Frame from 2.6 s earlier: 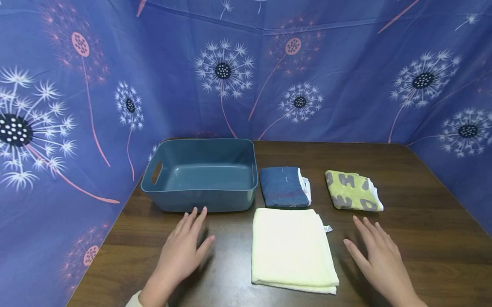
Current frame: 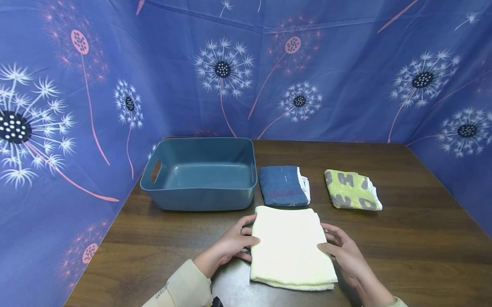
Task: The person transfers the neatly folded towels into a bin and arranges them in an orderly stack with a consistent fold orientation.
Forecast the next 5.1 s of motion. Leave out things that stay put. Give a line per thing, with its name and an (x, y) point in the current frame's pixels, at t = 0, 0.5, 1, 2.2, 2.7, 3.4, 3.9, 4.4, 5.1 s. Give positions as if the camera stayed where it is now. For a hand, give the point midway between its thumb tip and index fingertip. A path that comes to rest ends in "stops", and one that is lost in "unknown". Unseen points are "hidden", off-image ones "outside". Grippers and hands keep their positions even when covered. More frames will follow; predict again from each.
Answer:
pale yellow folded towel: (291, 246) (289, 243) (290, 239) (288, 230) (280, 220) (264, 205) (252, 195) (245, 186) (232, 177)
left hand: (263, 229) (261, 224) (261, 220) (255, 208) (246, 198) (231, 184) (221, 177) (213, 169) (201, 160)
right hand: (326, 236) (327, 232) (329, 227) (330, 215) (324, 204) (306, 189) (295, 180) (285, 171) (273, 161)

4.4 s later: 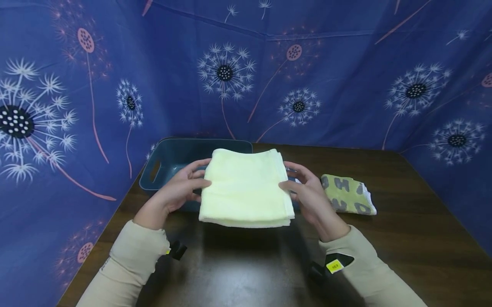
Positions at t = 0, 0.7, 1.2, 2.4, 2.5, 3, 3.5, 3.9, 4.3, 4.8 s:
pale yellow folded towel: (246, 188) (227, 184) (217, 177) (208, 166) (206, 165) (203, 160) (197, 157) (198, 157) (198, 159) (192, 181)
left hand: (214, 170) (203, 161) (196, 155) (185, 145) (184, 143) (183, 143) (182, 144) (183, 145) (183, 148) (176, 155)
right hand: (286, 174) (274, 163) (265, 159) (250, 149) (249, 147) (245, 147) (241, 148) (241, 149) (240, 152) (244, 156)

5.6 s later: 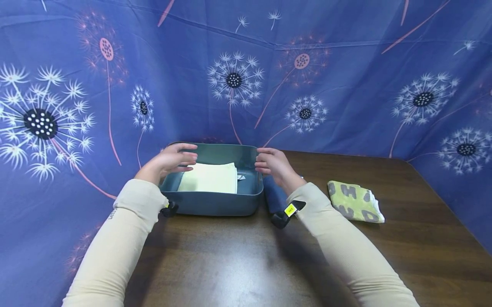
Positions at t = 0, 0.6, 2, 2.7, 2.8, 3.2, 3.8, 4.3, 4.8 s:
left hand: (198, 152) (210, 149) (251, 150) (266, 153) (268, 153) (280, 155) (295, 160) (305, 170) (302, 173)
right hand: (262, 154) (270, 153) (289, 152) (298, 152) (299, 152) (307, 152) (313, 153) (317, 157) (319, 166)

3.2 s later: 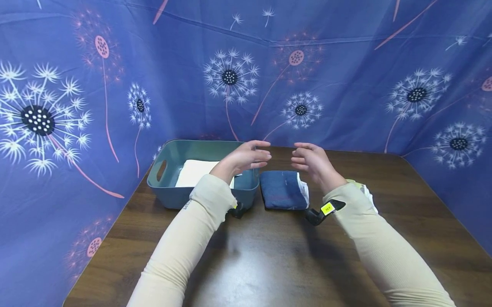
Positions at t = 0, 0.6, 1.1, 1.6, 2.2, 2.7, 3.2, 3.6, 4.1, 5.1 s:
left hand: (275, 150) (290, 155) (299, 165) (297, 168) (294, 173) (285, 180) (281, 181) (276, 181) (278, 184) (280, 182)
right hand: (301, 147) (308, 149) (311, 152) (314, 162) (312, 169) (312, 176) (314, 181) (312, 187) (308, 189) (313, 187)

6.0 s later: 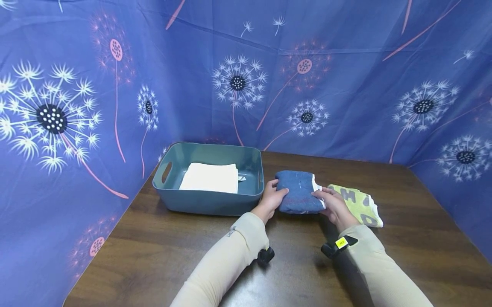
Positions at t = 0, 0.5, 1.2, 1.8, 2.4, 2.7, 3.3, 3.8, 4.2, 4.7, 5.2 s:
blue folded towel with white edge: (298, 192) (300, 191) (302, 187) (304, 186) (303, 183) (304, 182) (306, 180) (307, 175) (307, 171) (306, 169) (304, 164)
left hand: (288, 185) (289, 183) (291, 180) (292, 178) (292, 175) (293, 174) (295, 172) (295, 166) (297, 162) (295, 160) (292, 155)
right hand: (322, 192) (325, 190) (327, 187) (327, 184) (328, 182) (329, 180) (332, 178) (333, 173) (333, 170) (333, 167) (330, 162)

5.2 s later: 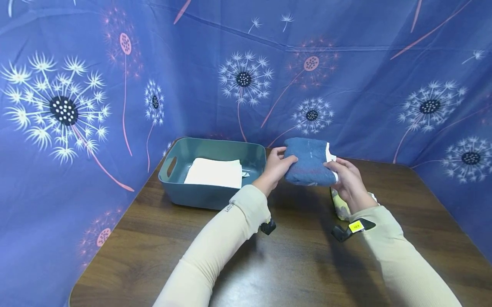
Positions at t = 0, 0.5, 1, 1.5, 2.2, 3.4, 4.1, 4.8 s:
blue folded towel with white edge: (309, 161) (306, 157) (301, 154) (295, 153) (288, 151) (275, 149) (264, 148) (255, 149)
left hand: (297, 152) (294, 148) (289, 145) (283, 142) (276, 141) (263, 140) (253, 138) (244, 140)
right hand: (335, 160) (332, 157) (328, 154) (321, 152) (314, 151) (300, 150) (290, 149) (280, 149)

